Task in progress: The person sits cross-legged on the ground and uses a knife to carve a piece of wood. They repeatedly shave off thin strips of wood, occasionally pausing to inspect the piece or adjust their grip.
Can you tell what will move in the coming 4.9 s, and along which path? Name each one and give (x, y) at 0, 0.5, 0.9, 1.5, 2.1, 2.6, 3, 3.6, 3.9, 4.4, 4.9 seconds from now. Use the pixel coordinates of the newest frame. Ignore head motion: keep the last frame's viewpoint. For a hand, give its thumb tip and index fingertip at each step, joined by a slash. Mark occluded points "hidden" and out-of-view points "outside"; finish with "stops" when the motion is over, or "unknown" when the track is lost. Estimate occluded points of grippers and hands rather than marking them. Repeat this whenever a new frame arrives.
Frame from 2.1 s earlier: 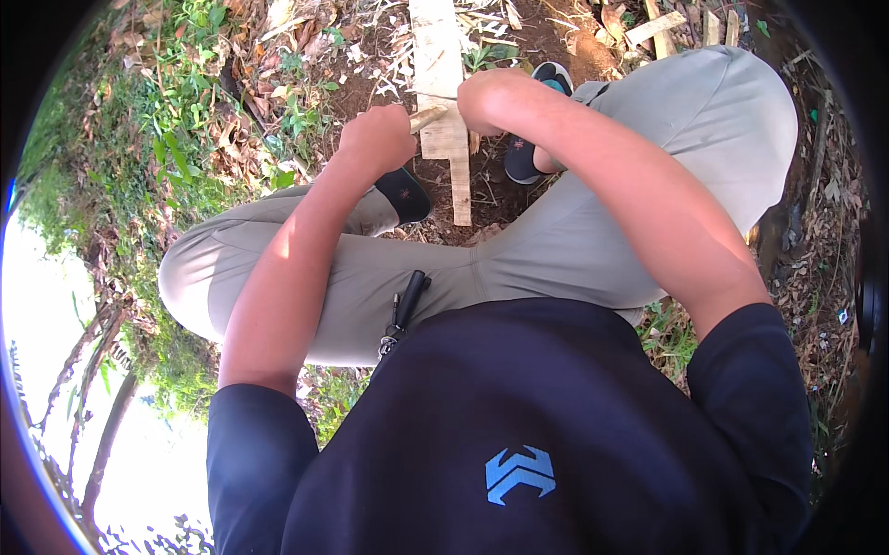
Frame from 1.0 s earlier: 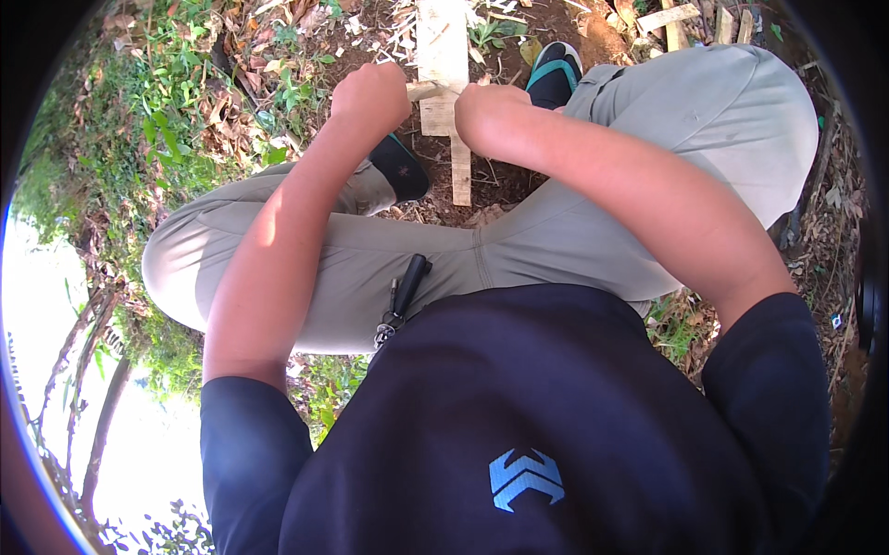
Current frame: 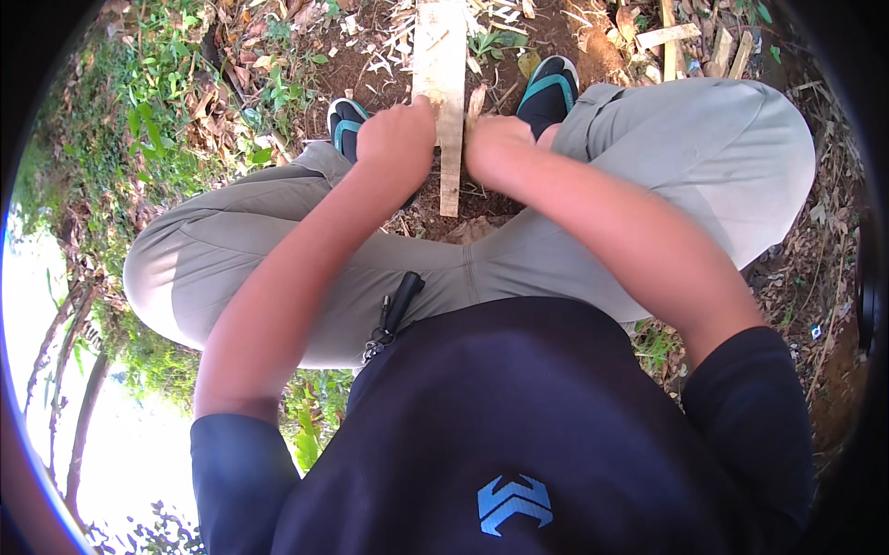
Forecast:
short carved piece of wood: (435, 108) (405, 100) (408, 13) (314, 8) outside outside (393, 27) (415, 79) (408, 81) (423, 81) (406, 82)
curved knife with wooden handle: (464, 119) (471, 77) outside outside outside outside (464, 1) (460, 98) (446, 96) (458, 94) (469, 92)
left hand: (416, 141)/(406, 123) (389, 117)/(381, 100) (357, 64)/(366, 15) (205, 69)/(152, 21) outside outside (379, 38)/(366, 44) (401, 79)/(370, 82) (389, 81)/(359, 84) (409, 85)/(381, 78) (380, 88)/(362, 77)
right hand: (492, 174)/(492, 165) (496, 115)/(494, 108) outside outside outside outside (439, 37)/(455, 50) (483, 130)/(485, 119) (468, 125)/(468, 119) (480, 100)/(480, 99) (504, 114)/(505, 114)

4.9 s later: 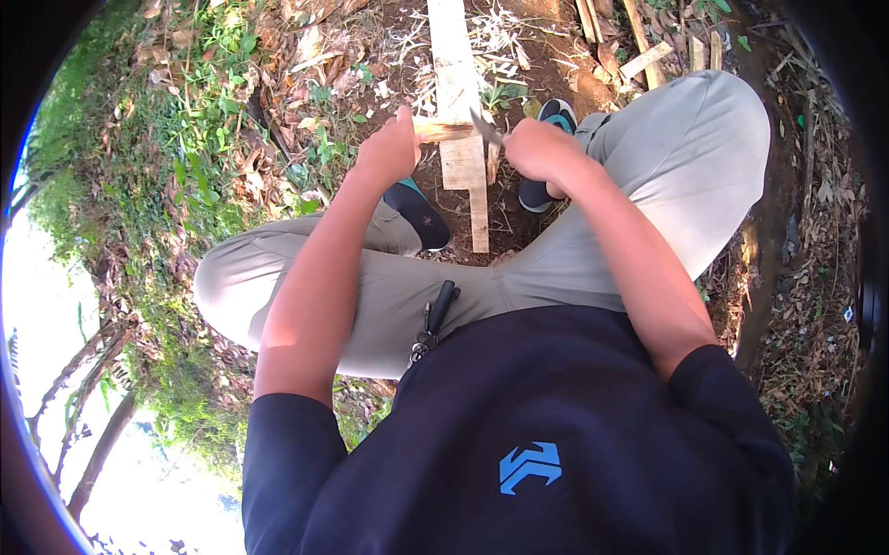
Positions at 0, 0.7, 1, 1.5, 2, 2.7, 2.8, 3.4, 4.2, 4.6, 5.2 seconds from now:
short carved piece of wood: (439, 130) (434, 142) (430, 160) (436, 161) (440, 161) (442, 156) (442, 153) (447, 152) (439, 158) (443, 155) (445, 153)
curved knife with wooden handle: (490, 135) (471, 147) (475, 142) (461, 155) (462, 163) (466, 160) (466, 158) (472, 144) (455, 157) (465, 150) (468, 142)
left hand: (418, 136)/(403, 126) (425, 149)/(406, 138) (422, 176)/(398, 170) (434, 181)/(406, 182) (430, 199)/(427, 192) (435, 195)/(431, 192) (437, 194)/(432, 190) (443, 200)/(442, 194) (424, 193)/(419, 187) (434, 190)/(422, 196) (438, 189)/(423, 197)
right hand: (520, 149)/(521, 151) (497, 173)/(495, 168) (498, 171)/(495, 167) (491, 186)/(489, 184) (487, 186)/(494, 172) (484, 182)/(493, 169) (485, 182)/(494, 169) (487, 171)/(490, 153) (475, 192)/(485, 177) (489, 185)/(489, 178) (483, 181)/(485, 171)

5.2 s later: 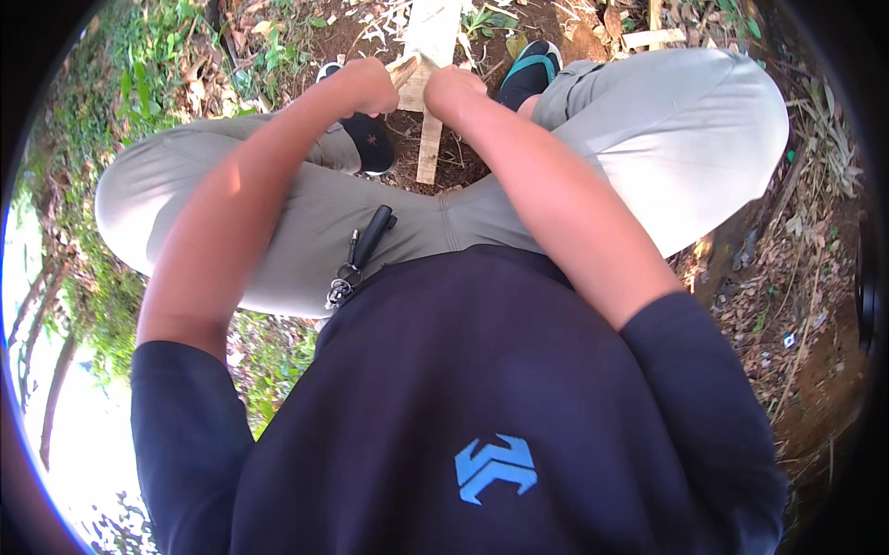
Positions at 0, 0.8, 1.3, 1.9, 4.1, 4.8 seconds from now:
short carved piece of wood: (403, 71) (402, 77) (400, 76) (403, 76) (407, 66) outside
curved knife with wooden handle: (432, 64) (433, 81) (432, 77) (431, 71) (464, 19) outside
left hand: (386, 109)/(368, 116) (387, 106)/(374, 106) (382, 108)/(365, 105) (386, 107)/(374, 106) (395, 98)/(370, 98) outside
right hand: (441, 108)/(444, 98) (452, 130)/(448, 120) (455, 128)/(452, 116) (447, 122)/(444, 116) (466, 50)/(466, 48) outside

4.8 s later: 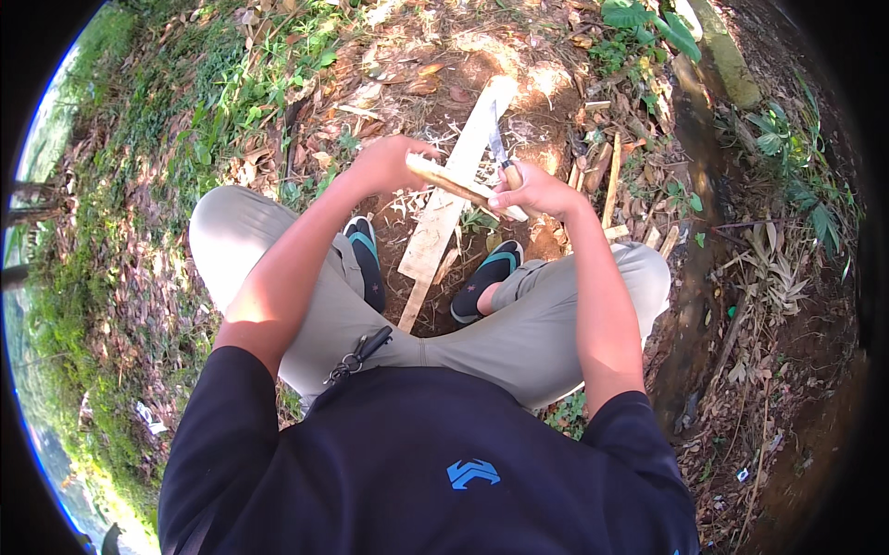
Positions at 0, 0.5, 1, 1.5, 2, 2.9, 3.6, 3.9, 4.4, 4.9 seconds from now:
short carved piece of wood: (458, 185) (478, 133) (460, 127) (417, 242) (420, 249) (422, 219) (423, 219) (421, 222) (418, 219) (414, 217)
curved knife with wooden handle: (504, 158) (515, 142) (490, 147) (460, 227) (429, 258) (452, 231) (431, 229) (432, 230) (422, 225) (420, 219)
left hand: (421, 187)/(430, 149) (461, 166)/(467, 152) (461, 160)/(448, 159) (408, 249)/(388, 260) (413, 270)/(389, 271) (412, 237)/(392, 233) (408, 238)/(394, 234) (403, 244)/(394, 242) (398, 237)/(386, 234) (398, 233)/(384, 230)
right hand: (493, 200)/(502, 189) (472, 169)/(492, 165) (450, 180)/(465, 166) (472, 244)/(473, 241) (442, 288)/(444, 283) (465, 254)/(468, 254) (438, 274)/(449, 246) (440, 280)/(448, 249) (424, 272)/(437, 245) (430, 263)/(431, 246)

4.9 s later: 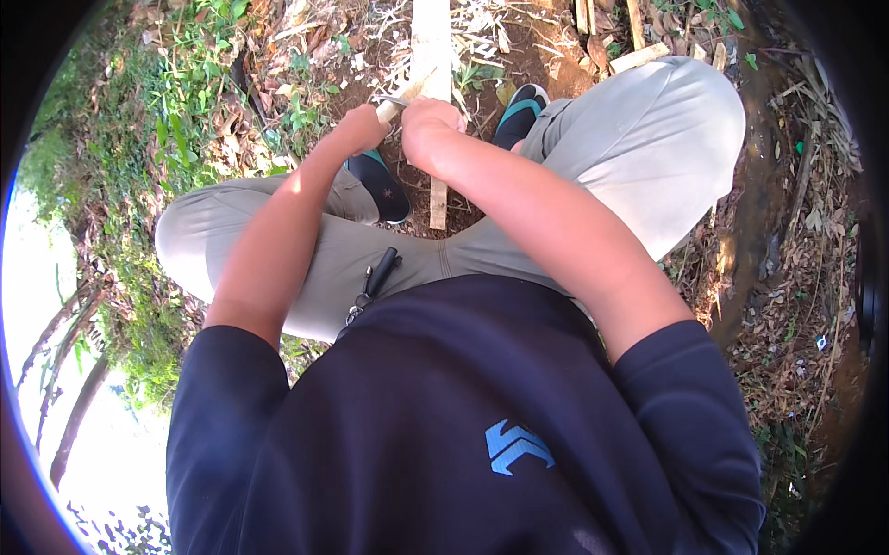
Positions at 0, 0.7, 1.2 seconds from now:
short carved piece of wood: (397, 101) (405, 109) (416, 108)
curved knife with wooden handle: (400, 103) (434, 121) (435, 117)
left hand: (387, 126)/(372, 129) (396, 101)/(386, 102) (418, 104)/(400, 105)
right hand: (432, 146)/(428, 126) (454, 157)/(453, 151) (453, 160)/(458, 150)

